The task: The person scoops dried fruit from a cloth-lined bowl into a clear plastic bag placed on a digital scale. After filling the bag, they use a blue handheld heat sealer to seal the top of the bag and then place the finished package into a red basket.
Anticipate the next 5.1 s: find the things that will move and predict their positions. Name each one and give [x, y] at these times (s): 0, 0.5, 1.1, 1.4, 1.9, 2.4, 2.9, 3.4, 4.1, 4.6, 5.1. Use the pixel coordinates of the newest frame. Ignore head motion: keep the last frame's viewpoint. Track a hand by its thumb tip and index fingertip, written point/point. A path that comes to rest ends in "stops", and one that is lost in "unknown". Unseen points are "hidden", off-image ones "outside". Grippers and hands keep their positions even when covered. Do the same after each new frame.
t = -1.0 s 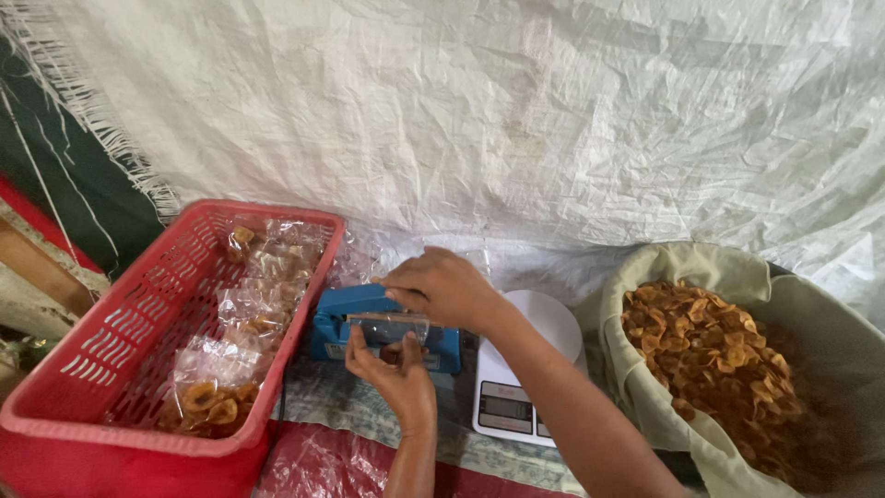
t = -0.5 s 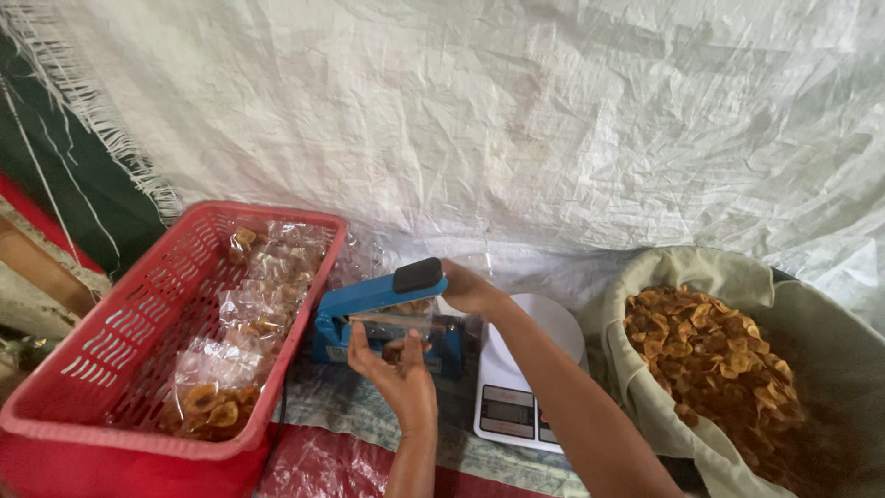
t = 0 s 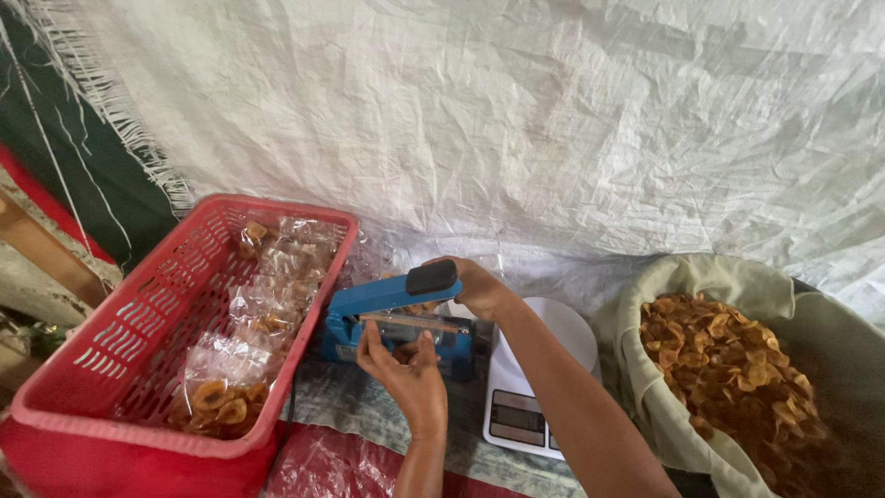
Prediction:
clear plastic bag of dried fruit: [412, 320] [412, 321] [407, 332] stops
right hand: [432, 286]/[420, 275] [447, 215]/[439, 208] [403, 304]/[389, 290] [407, 308]/[390, 293] [417, 312]/[400, 298] stops

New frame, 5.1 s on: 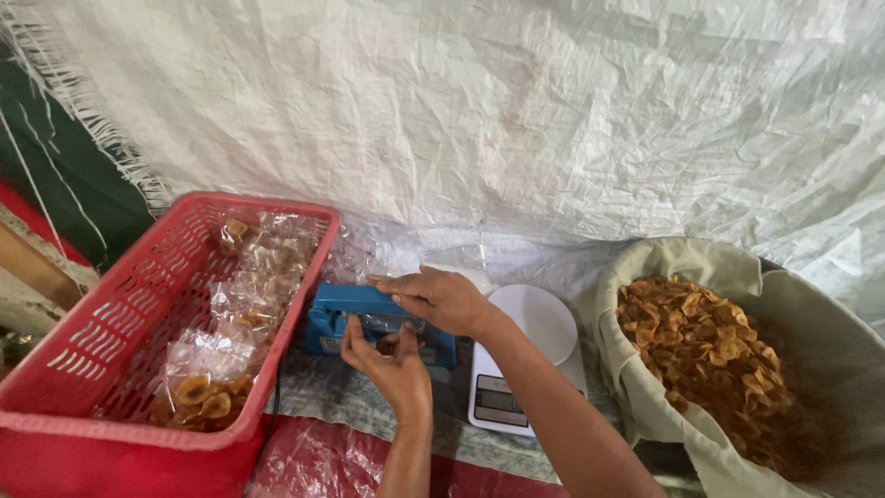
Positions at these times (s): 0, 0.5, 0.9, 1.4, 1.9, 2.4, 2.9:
clear plastic bag of dried fruit: [387, 325] [388, 325] [388, 326] [393, 310] [435, 298] [514, 288] [509, 295]
left hand: [408, 327]/[354, 313] [409, 326]/[353, 312] [407, 329]/[353, 316] [407, 326]/[353, 311] [428, 328]/[397, 308] [512, 297]/[510, 283] [502, 287]/[502, 279]
right hand: [398, 302]/[383, 289] [396, 303]/[383, 290] [393, 302]/[378, 290] [436, 240]/[421, 216] [454, 293]/[444, 286] [535, 290]/[536, 253] [518, 285]/[510, 276]

